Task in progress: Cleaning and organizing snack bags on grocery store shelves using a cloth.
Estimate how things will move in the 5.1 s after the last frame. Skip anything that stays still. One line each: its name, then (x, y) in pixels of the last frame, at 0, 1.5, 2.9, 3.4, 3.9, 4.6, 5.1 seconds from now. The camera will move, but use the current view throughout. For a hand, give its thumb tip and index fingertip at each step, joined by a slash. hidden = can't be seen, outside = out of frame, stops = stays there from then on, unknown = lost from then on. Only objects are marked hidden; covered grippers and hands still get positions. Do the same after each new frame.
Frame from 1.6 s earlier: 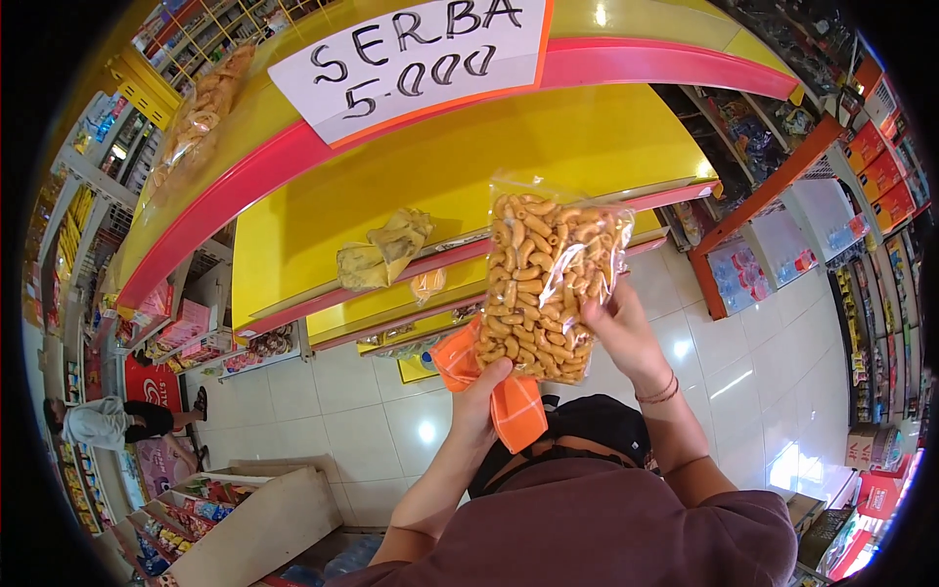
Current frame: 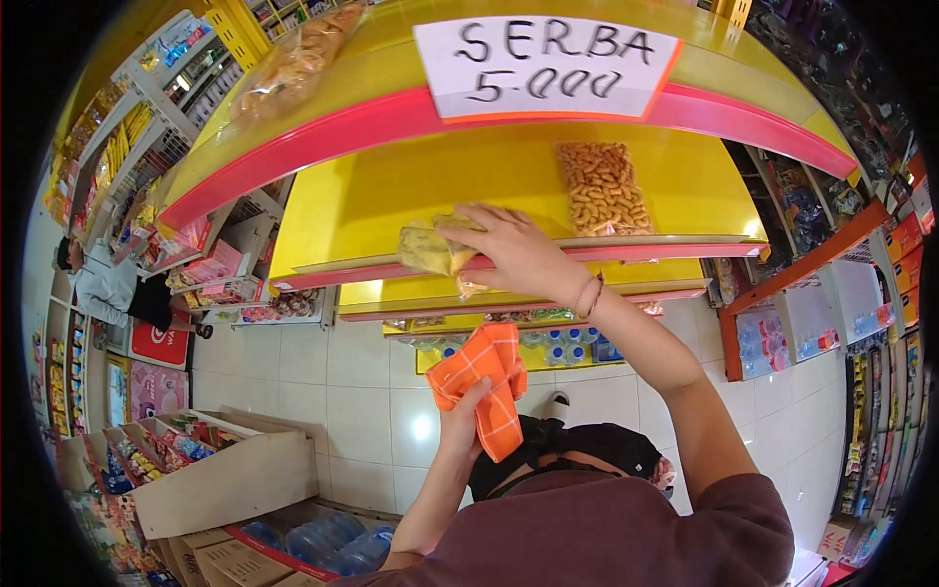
orange checked cloth: (484, 382) (323, 330) (324, 221) stops
stained yellow cloth: (436, 245) (683, 203) (386, 362) (380, 360) (413, 346) (411, 350) (382, 398)
clear bag of round cookies: (471, 288) (471, 288) hidden (463, 290) (429, 379) (423, 380) (423, 364)
left hand: (488, 381)/(487, 358) (315, 334)/(312, 306) (384, 359)/(393, 349) (374, 361)/(380, 346) (420, 361)/(407, 326) (405, 385)/(418, 351) (391, 423)/(390, 396)
right hand: (475, 262)/(460, 216) (685, 213)/(714, 202) (457, 265)/(471, 251) (463, 276)/(474, 258) (441, 386)/(439, 339) (454, 345)/(427, 336) (460, 347)/(434, 337)

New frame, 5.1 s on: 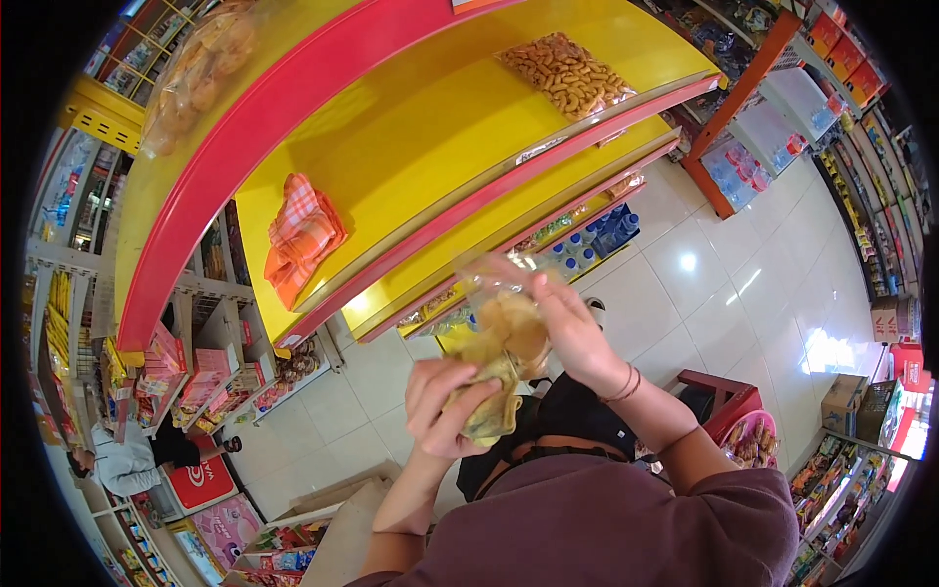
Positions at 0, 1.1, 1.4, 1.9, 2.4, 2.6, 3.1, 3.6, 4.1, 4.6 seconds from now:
stained yellow cloth: (481, 382) (477, 373) (471, 293) (517, 377) (465, 348) (477, 371) (515, 387) (629, 264) (670, 325) (659, 205)
clear bag of round cookies: (509, 316) (545, 247) (521, 294) (532, 285) (524, 283) (520, 321) (560, 287) (639, 232) (657, 213) (668, 191)
left hand: (507, 401)/(495, 371) (500, 401)/(483, 370) (524, 334)/(476, 277) (537, 400)/(539, 374) (485, 361)/(473, 319) (506, 376)/(465, 351) (531, 396)/(543, 385) (642, 283)/(635, 235) (673, 335)/(671, 298) (683, 229)/(671, 184)
right hand: (536, 277)/(496, 285) (638, 186)/(558, 157) (537, 290)/(466, 252) (613, 222)/(546, 200) (603, 231)/(555, 210) (596, 267)/(557, 244) (596, 242)/(555, 234) (644, 237)/(593, 241) (693, 149)/(640, 155) (672, 202)/(629, 214)

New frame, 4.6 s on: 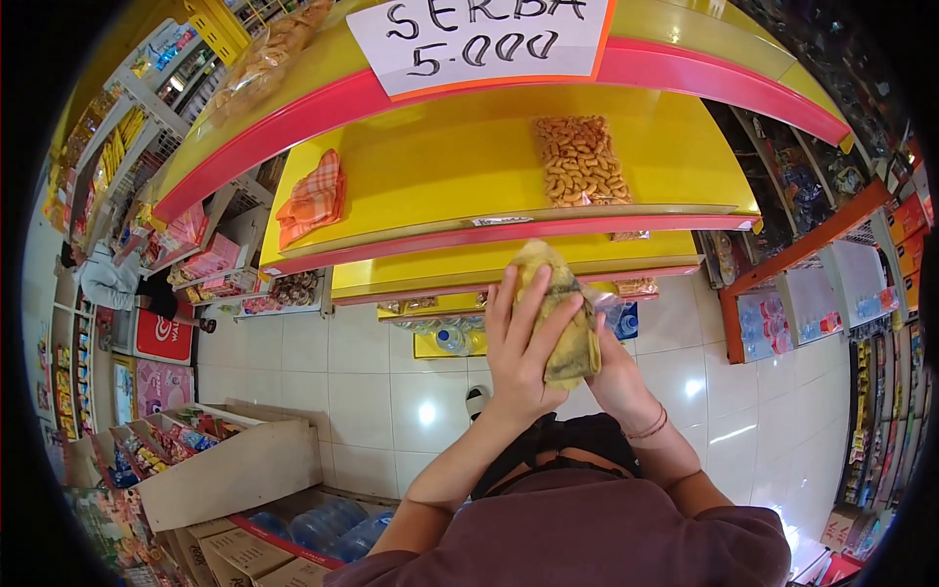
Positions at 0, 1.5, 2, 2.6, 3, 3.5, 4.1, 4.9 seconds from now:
orange checked cloth: (312, 198) (312, 198) (312, 198) (312, 198) (312, 198) (328, 197) (303, 200) (452, 284)
stained yellow cloth: (558, 313) (517, 400) (417, 316) (396, 192) (386, 195) stops
clear bag of round cookies: (599, 305) (536, 322) (535, 295) (473, 312) (469, 304) (453, 306) (464, 295) (509, 262)
left hand: (578, 345)/(577, 299) (536, 411)/(539, 375) (431, 332)/(427, 299) (404, 194)/(397, 176) (353, 223)/(351, 208) (316, 182)/(311, 168) (271, 239)/(275, 230) (469, 326)/(470, 259)
right hand: (589, 317)/(551, 309) (596, 254)/(526, 253) (609, 240)/(563, 217) (490, 313)/(482, 290) (451, 332)/(461, 293) (434, 333)/(450, 293) (474, 283)/(470, 272) (491, 288)/(469, 271)

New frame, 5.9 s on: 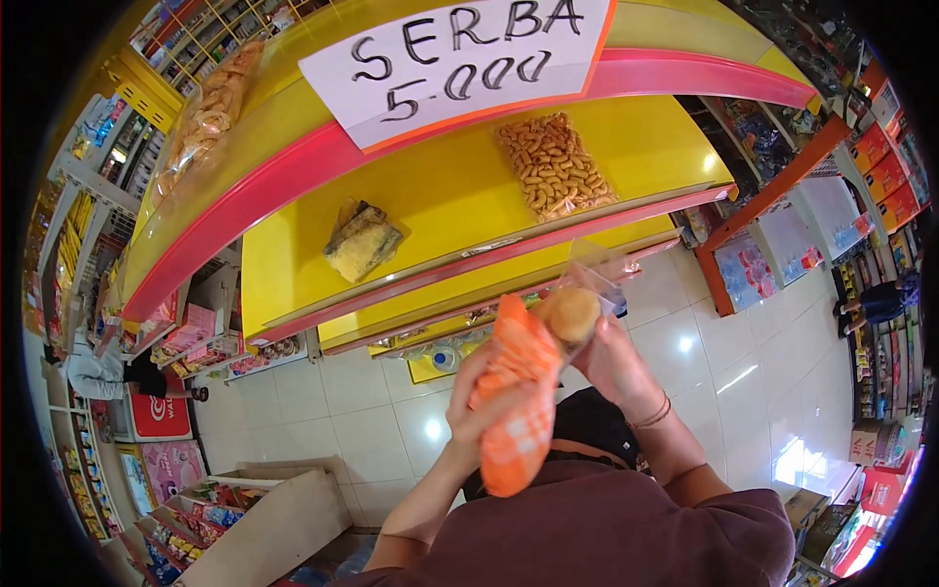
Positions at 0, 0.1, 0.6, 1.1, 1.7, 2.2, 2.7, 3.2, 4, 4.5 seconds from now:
orange checked cloth: (516, 393) (533, 387) (538, 394) (602, 362) (535, 395) (570, 434) (514, 412) (460, 416) (362, 412) (258, 401)
stained yellow cloth: (362, 241) (362, 241) (362, 241) (362, 241) (362, 241) (362, 241) (362, 241) (362, 241) (350, 242) (306, 398)
clear bag of round cookies: (578, 302) (586, 296) (595, 314) (616, 285) (610, 315) (556, 354) (462, 172) (489, 189) stops
left hand: (524, 397)/(519, 367) (539, 410)/(553, 396) (552, 410)/(546, 370) (605, 385)/(614, 337) (550, 397)/(538, 366) (528, 376)/(552, 363) (488, 384)/(495, 371) (436, 385)/(447, 373) (336, 393)/(349, 375) (288, 399)/(276, 371)
right hand: (592, 305)/(571, 270) (590, 305)/(573, 268) (609, 298)/(590, 269) (631, 298)/(573, 296) (675, 272)/(618, 248) (583, 388)/(539, 323) (458, 152)/(464, 140) (480, 168)/(498, 136) (356, 257)/(365, 240) (307, 407)/(301, 384)

